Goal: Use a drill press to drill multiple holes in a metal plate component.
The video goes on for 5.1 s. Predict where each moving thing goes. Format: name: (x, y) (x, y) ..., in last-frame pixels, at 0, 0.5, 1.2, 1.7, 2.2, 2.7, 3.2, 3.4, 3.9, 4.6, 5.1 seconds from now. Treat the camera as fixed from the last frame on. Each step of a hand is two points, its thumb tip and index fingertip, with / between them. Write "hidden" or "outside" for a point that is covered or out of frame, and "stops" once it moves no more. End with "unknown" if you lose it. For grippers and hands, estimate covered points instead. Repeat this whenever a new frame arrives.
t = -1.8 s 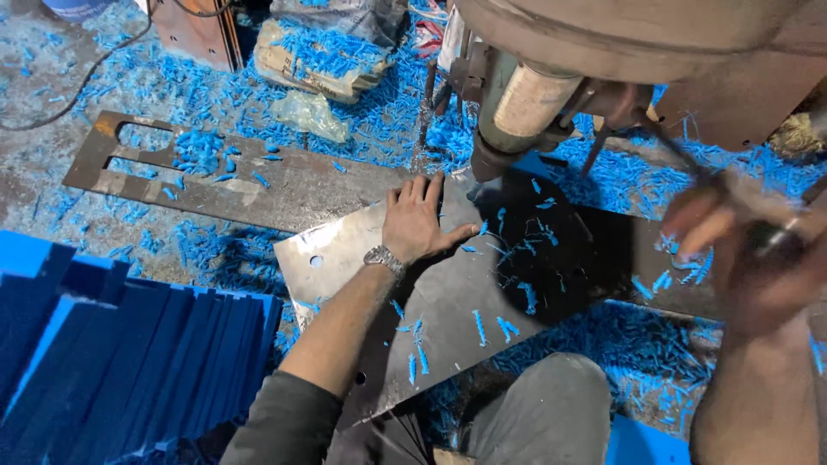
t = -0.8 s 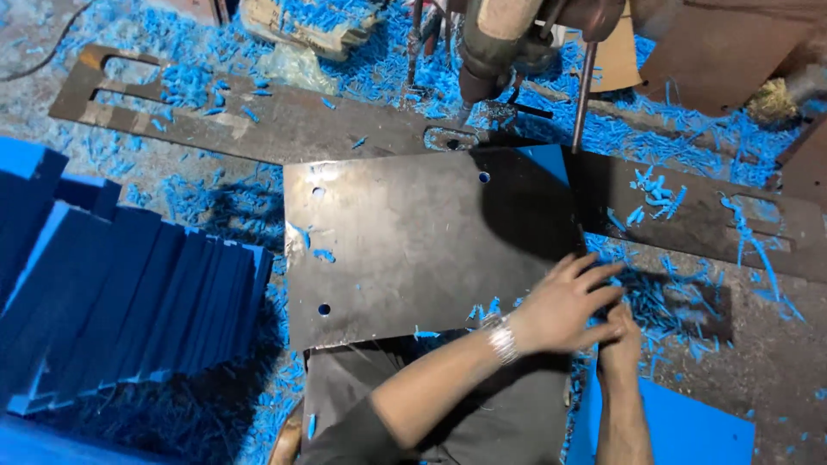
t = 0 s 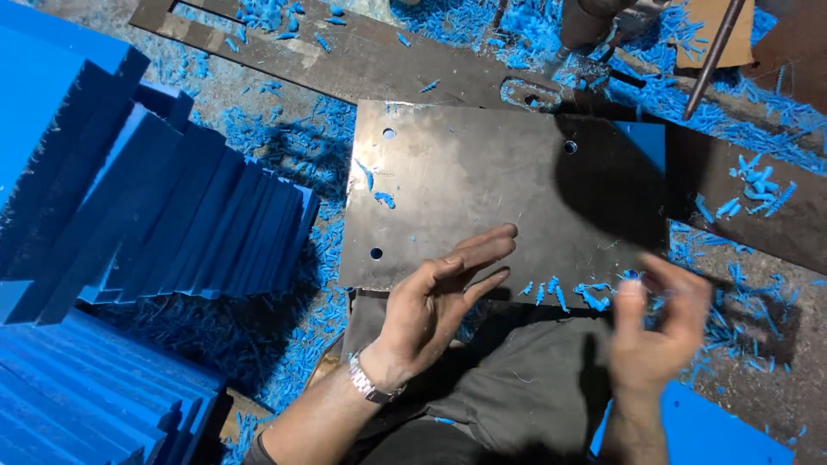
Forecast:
grey metal plate with holes: (498, 204) (498, 204) (483, 225) (451, 241) (460, 245) (488, 230) (485, 229) (486, 231) stops
blue plastic sheet with holes: (649, 141) (649, 141) (648, 183) (590, 317) (569, 364) (582, 359) (580, 351) (580, 350) (579, 357) stops
drill press feed handle: (717, 52) (717, 52) (717, 52) (717, 52) (717, 52) (717, 52) (717, 52) (717, 52) (717, 52) (826, 45) (771, 75)
left hand: (454, 261)/(505, 245) (476, 262)/(522, 235) (405, 266)/(383, 222) (357, 140)/(322, 101) (392, 127)/(369, 77) (442, 106)/(432, 62) (541, 116)/(507, 56) (542, 117)/(508, 59) (546, 114)/(510, 56) (550, 118)/(518, 57) (550, 117)/(517, 57)
right hand: (628, 286)/(646, 263) (520, 259)/(527, 235) (609, 319)/(639, 334) (477, 421)/(487, 411) (522, 392)/(580, 360) (528, 389)/(589, 360) (537, 388)/(588, 354) (539, 388)/(590, 353) (782, 247)/outside outside (756, 166)/(786, 142)

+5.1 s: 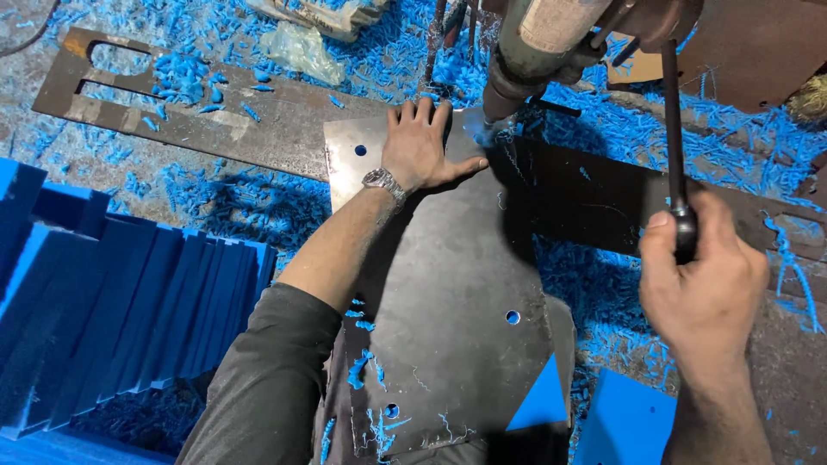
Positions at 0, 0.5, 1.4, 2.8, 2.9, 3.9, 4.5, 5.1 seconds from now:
drill press feed handle: (673, 123) (664, 125) (644, 121) (625, 112) (625, 110) (622, 85) (621, 79) (619, 67)
right hand: (670, 218)/(694, 192) (648, 223)/(664, 202) (607, 224)/(626, 198) (572, 198)/(595, 196) (572, 195)/(594, 192) (562, 147)/(594, 141) (565, 117)/(610, 108) (575, 88)/(617, 78)

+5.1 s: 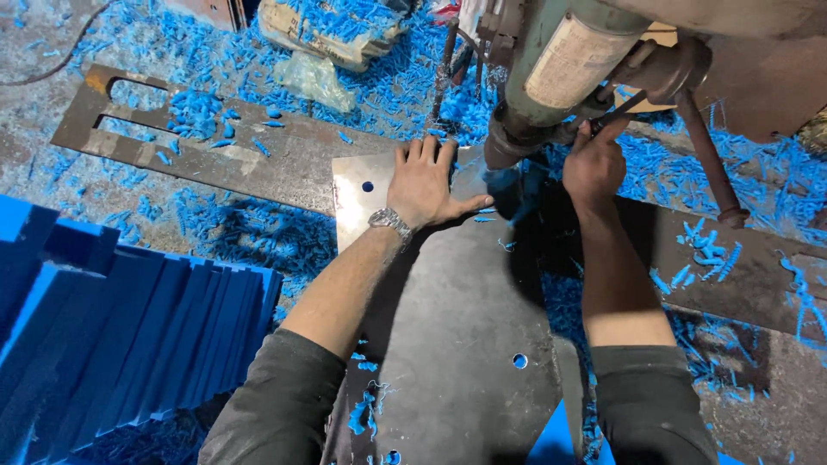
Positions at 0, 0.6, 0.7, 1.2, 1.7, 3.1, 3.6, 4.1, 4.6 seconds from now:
grey metal plate with holes: (446, 320) (449, 300) (449, 294) (448, 290) (447, 289) (439, 332) (430, 406) (431, 423) (441, 410)
blue plastic sheet with holes: (556, 442) (560, 414) (561, 399) hidden hidden (583, 404) (596, 390) (590, 384) (605, 367)
drill press feed handle: (629, 103) (653, 103) (658, 106) (660, 110) (653, 114) (627, 164) stops
left hand: (490, 199)/(453, 142) (491, 200)/(454, 139) (491, 198)/(453, 137) (489, 194)/(451, 136) (485, 193)/(447, 137) (430, 202)/(374, 172) (328, 305)/(271, 313) (277, 350)/(255, 362) (279, 334)/(266, 349)
right hand: (585, 123)/(628, 115) (597, 96)/(606, 91) (599, 96)/(601, 95) (623, 65)/(626, 50) (613, 48)/(640, 33) (539, 453)/(581, 414) (576, 453)/(594, 459) (589, 450)/outside (611, 454)/(600, 461)

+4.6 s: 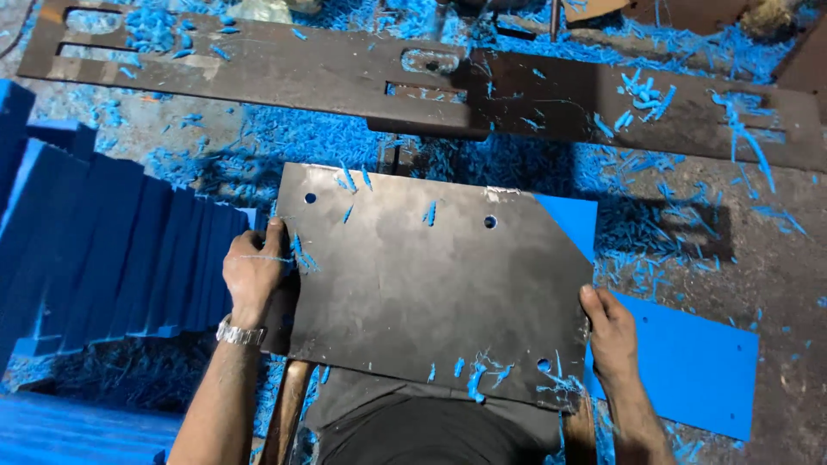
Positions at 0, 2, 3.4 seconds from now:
grey metal plate with holes: (433, 282) hidden (628, 195)
blue plastic sheet with holes: (575, 221) (429, 276) (398, 285)
left hand: (277, 226)/(266, 251) (714, 230)/(685, 207) (493, 253)/(486, 234)

